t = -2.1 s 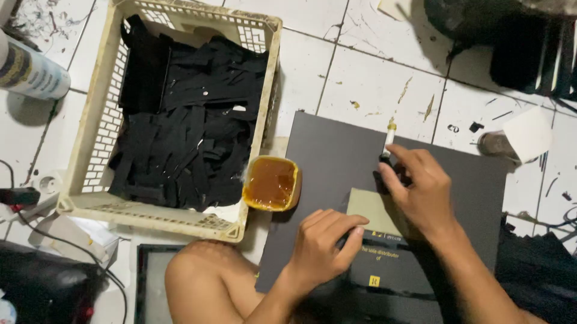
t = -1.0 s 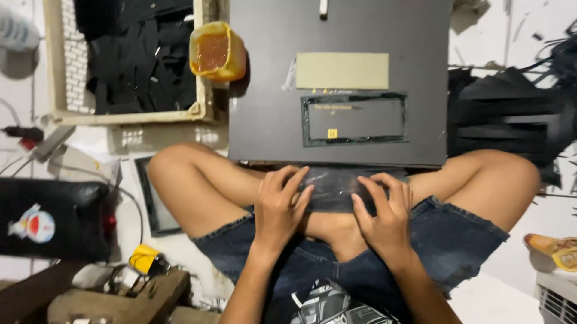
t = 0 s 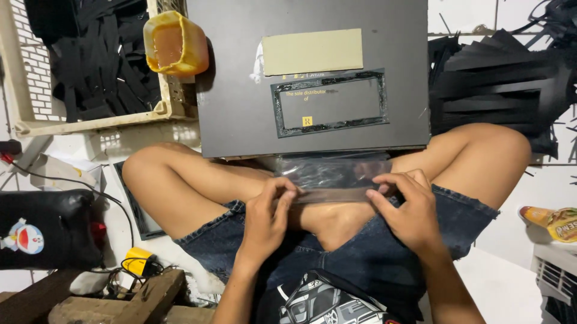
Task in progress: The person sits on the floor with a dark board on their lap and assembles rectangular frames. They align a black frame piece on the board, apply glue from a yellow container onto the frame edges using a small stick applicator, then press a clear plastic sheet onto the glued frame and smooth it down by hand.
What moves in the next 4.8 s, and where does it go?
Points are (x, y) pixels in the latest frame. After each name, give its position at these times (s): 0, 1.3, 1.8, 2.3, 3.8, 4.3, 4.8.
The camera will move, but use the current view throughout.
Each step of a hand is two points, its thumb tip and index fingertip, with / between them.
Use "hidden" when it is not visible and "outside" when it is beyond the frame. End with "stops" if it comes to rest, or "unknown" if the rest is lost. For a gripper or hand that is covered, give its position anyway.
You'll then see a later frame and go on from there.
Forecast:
clear plastic sheet: (334, 180) (336, 167) (342, 138) (324, 164) (340, 123) (337, 113) (336, 113)
left hand: (293, 192)/(297, 186) (279, 152)/(279, 153) (272, 126)/(282, 135) (270, 163)/(274, 164) (281, 113)/(280, 118) stops
right hand: (368, 193)/(374, 181) (399, 143)/(398, 141) (413, 124)/(409, 131) (374, 189)/(368, 154) (398, 103)/(398, 107) (389, 94)/(393, 107) (387, 100)/(395, 110)

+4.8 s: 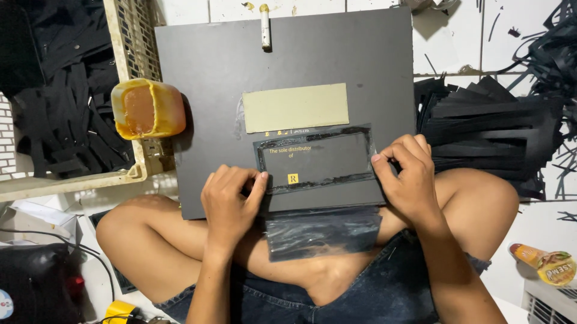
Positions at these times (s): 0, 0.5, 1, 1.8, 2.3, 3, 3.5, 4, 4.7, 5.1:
clear plastic sheet: (320, 173) (319, 173) (316, 169) (314, 166) (313, 166) (313, 163) (313, 163) (312, 162) (313, 160) (308, 159)
left hand: (266, 174)/(259, 181) (265, 175)/(258, 181) (259, 175)/(254, 178) (255, 180)/(252, 185) (255, 179)/(253, 185) (258, 179)/(251, 186) (257, 178)/(250, 184) (260, 179)/(249, 186) (261, 178)/(248, 186) (261, 186)/(248, 177)
right hand: (373, 156)/(382, 166) (370, 156)/(379, 168) (365, 156)/(374, 165) (364, 155)/(373, 165) (362, 155)/(371, 164) (360, 156)/(370, 165) (359, 156)/(369, 164) (359, 157)/(371, 165) (360, 156)/(373, 166) (370, 152)/(381, 162)

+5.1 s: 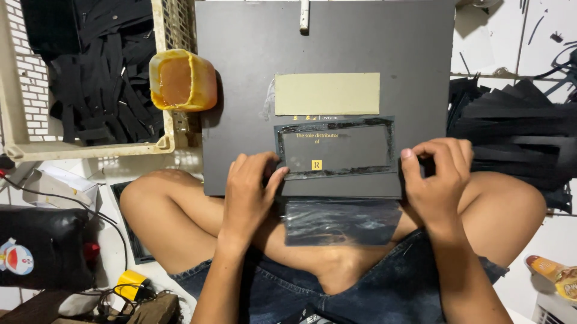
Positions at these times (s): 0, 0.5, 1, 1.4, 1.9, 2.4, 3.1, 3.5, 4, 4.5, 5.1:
left hand: (290, 171)/(278, 160) (289, 175)/(281, 153) (289, 175)/(282, 151) (280, 164)/(282, 156) (288, 129)/(276, 125) (290, 130)/(279, 130) (384, 110)/(381, 105) (392, 114)/(386, 101) (387, 113)/(386, 95) (385, 46)/(387, 46) (276, 116)/(266, 113)
right hand: (404, 148)/(414, 158) (315, 200)/(307, 177) (396, 185)/(385, 176) (389, 174)/(390, 150) (308, 150)/(302, 130) (398, 141)/(392, 128) (408, 152)/(397, 133) (411, 152)/(396, 131) (409, 190)/(396, 167) (414, 185)/(399, 161) (307, 147)/(289, 128)

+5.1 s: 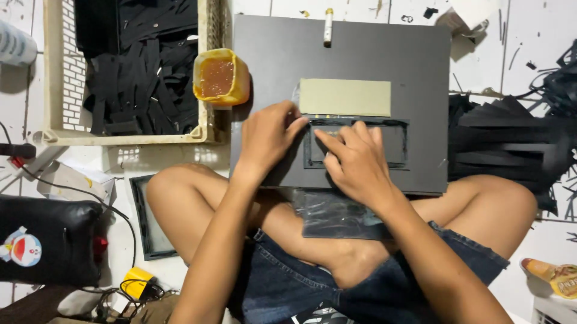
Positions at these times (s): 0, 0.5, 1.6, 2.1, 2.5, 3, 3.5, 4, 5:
black rectangular frame: (356, 144) (356, 144) (356, 144) (356, 144) (356, 144) (356, 144) (356, 144) (352, 152) (216, 220)
clear plastic sheet: (356, 144) (356, 144) (356, 144) (356, 144) (356, 144) (356, 144) (356, 144) (352, 152) (216, 220)
left hand: (303, 124)/(294, 121) (307, 122)/(293, 123) (309, 166)/(310, 143) (314, 165)/(315, 146) (308, 144)/(313, 128) (310, 141)/(319, 130) (311, 145)/(319, 130) (312, 143)/(311, 118) (186, 289)/(176, 290)
right hand: (331, 152)/(316, 134) (318, 177)/(308, 162) (350, 189)/(336, 168) (424, 192)/(412, 179) (390, 165)/(391, 139) (361, 146)/(356, 130) (419, 146)/(418, 132) (402, 155)/(407, 139) (289, 177)/(275, 159)

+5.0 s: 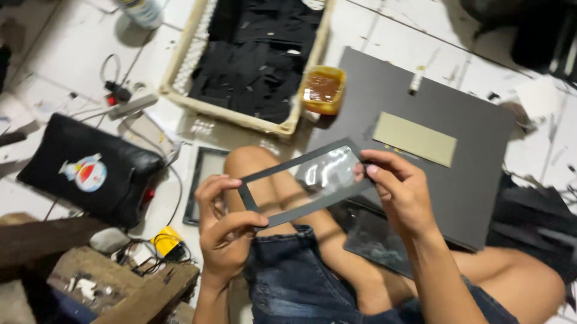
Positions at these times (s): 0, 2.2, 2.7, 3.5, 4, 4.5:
stack of clear plastic sheets: (383, 241) (383, 241) (383, 241) (397, 238) stops
right hand: (374, 173)/(365, 155) (503, 235)/(503, 223) (500, 241)/(506, 232) (450, 260)/(472, 246) (459, 265)/(470, 256) (462, 268)/(475, 252)

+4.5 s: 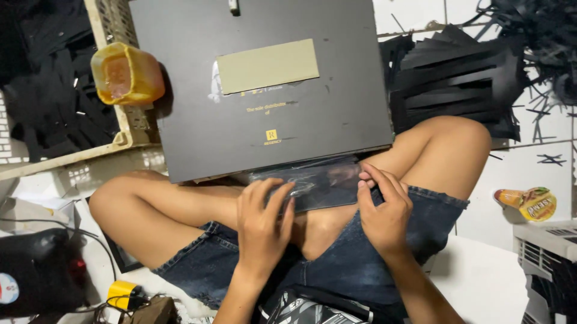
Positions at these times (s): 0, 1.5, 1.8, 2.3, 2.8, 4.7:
left hand: (293, 202)/(291, 183) (345, 184)/(353, 170) (351, 186)/(354, 172) (339, 196)/(349, 181) (297, 211)/(300, 218) (349, 224)/(336, 217)
right hand: (361, 186)/(363, 165) (357, 177)/(351, 172) (356, 180)/(347, 176) (357, 176)/(352, 172) (361, 172)/(357, 168) (484, 140)/(495, 127)

